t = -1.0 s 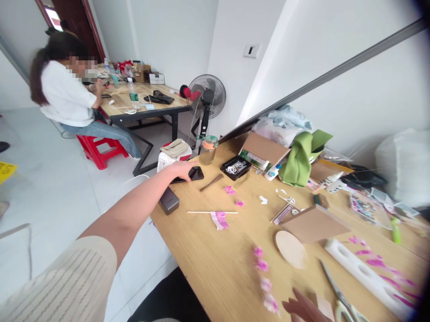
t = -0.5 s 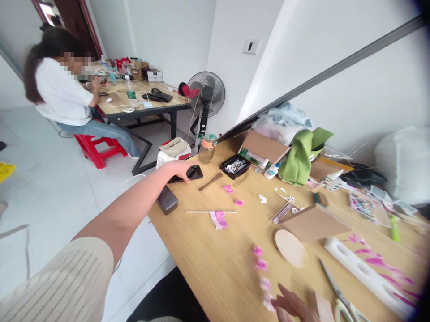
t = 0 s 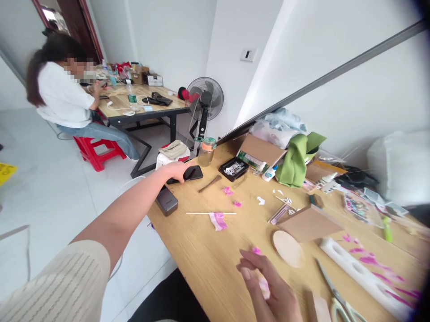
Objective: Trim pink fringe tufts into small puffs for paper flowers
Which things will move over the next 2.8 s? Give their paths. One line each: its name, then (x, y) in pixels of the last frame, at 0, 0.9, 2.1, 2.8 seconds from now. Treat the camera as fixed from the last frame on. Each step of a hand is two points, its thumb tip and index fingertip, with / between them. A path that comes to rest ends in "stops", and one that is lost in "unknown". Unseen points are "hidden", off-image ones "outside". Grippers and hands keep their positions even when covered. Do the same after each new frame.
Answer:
black smartphone: (189, 174) (205, 143) (206, 135) (208, 139)
left hand: (181, 182)/(197, 162) (200, 161)/(201, 123) (202, 158)/(195, 117) (200, 160)/(199, 123)

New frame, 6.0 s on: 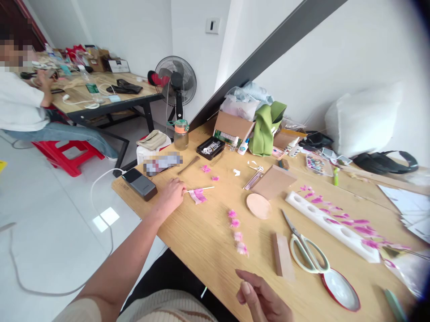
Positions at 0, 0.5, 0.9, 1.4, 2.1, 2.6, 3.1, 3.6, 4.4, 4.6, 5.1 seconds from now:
wooden skewer with pink fringe: (197, 193) (197, 194) (197, 193) (197, 192) (194, 217) (187, 221) stops
left hand: (184, 189)/(186, 193) (183, 190)/(186, 195) (184, 190)/(186, 195) (184, 190)/(184, 194) (181, 211)/(178, 215) (175, 213)/(173, 220) (178, 224)/(180, 225) (176, 234)/(179, 235) stops

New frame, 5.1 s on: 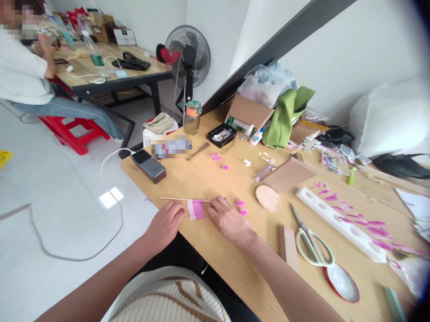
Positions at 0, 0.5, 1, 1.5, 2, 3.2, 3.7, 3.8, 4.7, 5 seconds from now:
left hand: (182, 216)/(186, 220) (184, 217)/(187, 220) (180, 202)/(183, 201) (179, 201)/(184, 202) (187, 219)/(185, 221) (184, 215)/(185, 221) stops
right hand: (210, 213)/(205, 212) (211, 213)/(207, 212) (219, 212)/(210, 212) (218, 232)/(202, 215) (212, 232)/(197, 217) (208, 233)/(194, 218) (210, 232)/(197, 216) (208, 234)/(194, 221) (206, 232)/(194, 222) (209, 230)/(197, 217)

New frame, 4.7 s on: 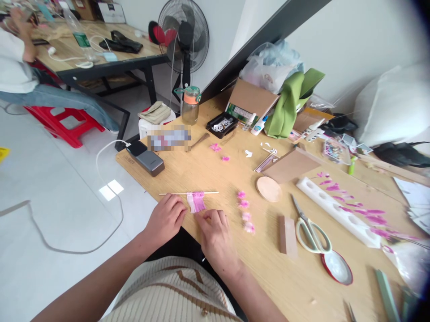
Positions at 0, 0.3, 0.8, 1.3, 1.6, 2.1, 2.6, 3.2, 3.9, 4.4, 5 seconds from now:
left hand: (186, 209)/(186, 213) (185, 209)/(185, 213) (185, 209)/(185, 213) (184, 209)/(187, 212) (183, 209)/(187, 214) (180, 209)/(185, 215) (182, 205)/(184, 207) (182, 202)/(184, 207) (181, 203)/(183, 205) (178, 192)/(178, 193) (185, 191)/(183, 193)
right hand: (207, 224)/(195, 215) (210, 223)/(198, 210) (216, 220)/(203, 213) (211, 206)/(208, 206) (210, 206)/(206, 204) (210, 207)/(208, 208) (212, 200)/(210, 203) (209, 199)/(208, 202) (215, 194)/(212, 197) (297, 193)/(290, 190) (362, 252)/(353, 243)

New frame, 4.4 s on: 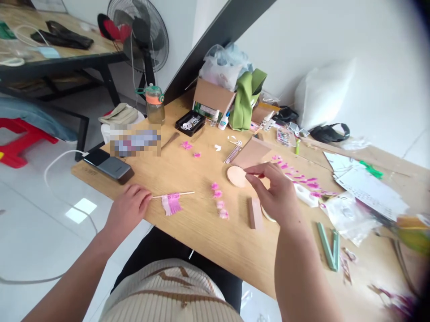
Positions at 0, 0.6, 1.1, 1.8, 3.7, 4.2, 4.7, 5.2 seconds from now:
small wooden block: (255, 213) (255, 213) (257, 212) (257, 186) (256, 190) stops
white-handled scissors: (267, 213) (267, 213) (267, 213) (267, 213) outside outside stops
left hand: (151, 196)/(152, 196) (159, 194)/(157, 196) (174, 192)/(175, 184) (183, 198)/(188, 189) unknown
right hand: (250, 176)/(246, 174) (297, 211)/(293, 207) (258, 223)/(261, 222) (258, 194)/(261, 195) (384, 316)/outside (367, 285)/(356, 278) (398, 307)/(387, 305) outside

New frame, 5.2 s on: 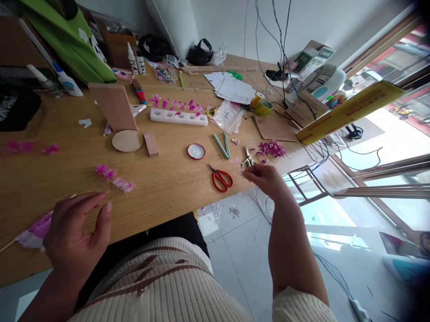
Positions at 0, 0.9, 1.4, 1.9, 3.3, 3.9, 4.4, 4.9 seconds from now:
small wooden block: (151, 144) (151, 144) (151, 144) (151, 144) (151, 144) (151, 144) (147, 141) (154, 153)
round red-rimmed lid: (196, 151) (196, 151) (196, 151) (196, 151) (183, 146) (166, 137) (170, 138) (170, 138)
left hand: (112, 205)/(106, 194) (111, 209)/(108, 198) (109, 212)/(107, 200) (110, 209)/(111, 198) (98, 207)/(102, 195) (77, 208)/(80, 195) (56, 215)/(57, 201) outside
right hand: (245, 175)/(245, 177) (226, 248)/(224, 240) (239, 155)/(235, 154) (228, 146)/(231, 142) (182, 152)/(181, 133) (150, 144)/(155, 136) (151, 148)/(149, 135) (154, 160)/(154, 147)

